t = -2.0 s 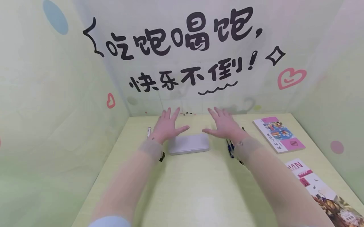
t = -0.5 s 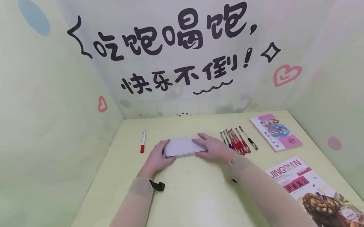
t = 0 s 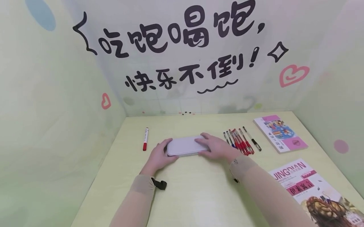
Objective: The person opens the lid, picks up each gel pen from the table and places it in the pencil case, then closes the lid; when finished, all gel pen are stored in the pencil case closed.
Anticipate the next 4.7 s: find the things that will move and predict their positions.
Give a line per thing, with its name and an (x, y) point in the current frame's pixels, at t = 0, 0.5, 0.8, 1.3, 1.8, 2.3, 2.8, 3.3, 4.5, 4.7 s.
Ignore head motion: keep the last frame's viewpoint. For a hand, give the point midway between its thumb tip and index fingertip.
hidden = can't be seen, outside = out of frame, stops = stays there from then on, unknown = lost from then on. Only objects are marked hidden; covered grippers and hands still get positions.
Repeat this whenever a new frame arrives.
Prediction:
right hand: (198, 146) (202, 138) (207, 132) (206, 126) (203, 122) (202, 122) (215, 122) (248, 126) (256, 143) (253, 140)

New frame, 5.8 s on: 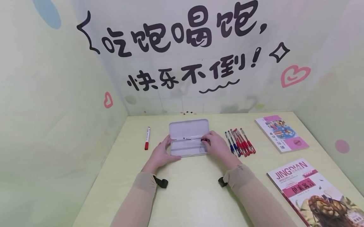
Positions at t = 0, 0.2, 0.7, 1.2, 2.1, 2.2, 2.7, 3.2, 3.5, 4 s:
black gel pen: (193, 139) (191, 141) (191, 146) stops
red gel pen: (248, 141) (248, 141) (248, 141) (248, 141) (248, 141) (248, 141) (246, 139) (246, 139) (246, 139) (241, 135)
right hand: (203, 141) (200, 143) (197, 146) (200, 142) (245, 135) (247, 136) (252, 141) (252, 143) (252, 144) (248, 140)

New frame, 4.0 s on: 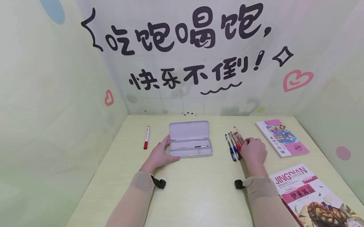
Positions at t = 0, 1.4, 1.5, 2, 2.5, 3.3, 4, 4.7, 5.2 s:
red gel pen: (242, 137) (189, 141) (188, 142) (189, 147) (189, 144) stops
right hand: (248, 143) (200, 143) (198, 144) (194, 147) (194, 146) (220, 139) (243, 140) (248, 148) (248, 147)

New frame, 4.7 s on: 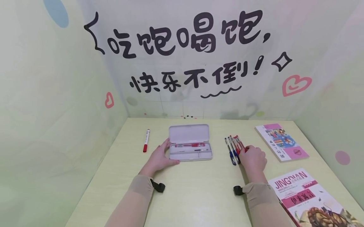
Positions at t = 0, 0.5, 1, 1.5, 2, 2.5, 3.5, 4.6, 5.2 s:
red gel pen: (242, 146) (242, 145) (240, 144) (229, 139) (207, 141) (190, 146) (185, 151) (188, 149) (188, 149)
right hand: (247, 151) (247, 150) (245, 147) (233, 141) (210, 144) (197, 148) (190, 150) (225, 141) (246, 144)

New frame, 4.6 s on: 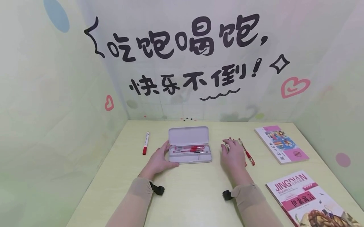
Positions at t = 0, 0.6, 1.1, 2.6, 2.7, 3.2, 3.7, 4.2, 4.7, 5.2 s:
red gel pen: (247, 152) (247, 152) (244, 149) (231, 141) (227, 140) (207, 143) (185, 146) (185, 149) (185, 149) (189, 149)
right hand: (224, 143) (245, 146) (249, 150) (235, 144) (231, 143) (211, 146) (197, 149) (189, 151) (188, 151) (199, 148)

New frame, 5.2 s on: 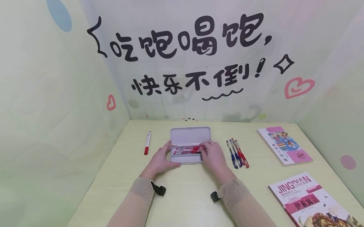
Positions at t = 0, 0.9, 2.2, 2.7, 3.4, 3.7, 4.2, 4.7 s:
red gel pen: (242, 154) hidden (241, 152) (241, 152) (222, 144) (208, 145) (191, 146) (187, 149)
right hand: (201, 148) (237, 146) (244, 157) (244, 155) (226, 147) (212, 147) (198, 149) (191, 150)

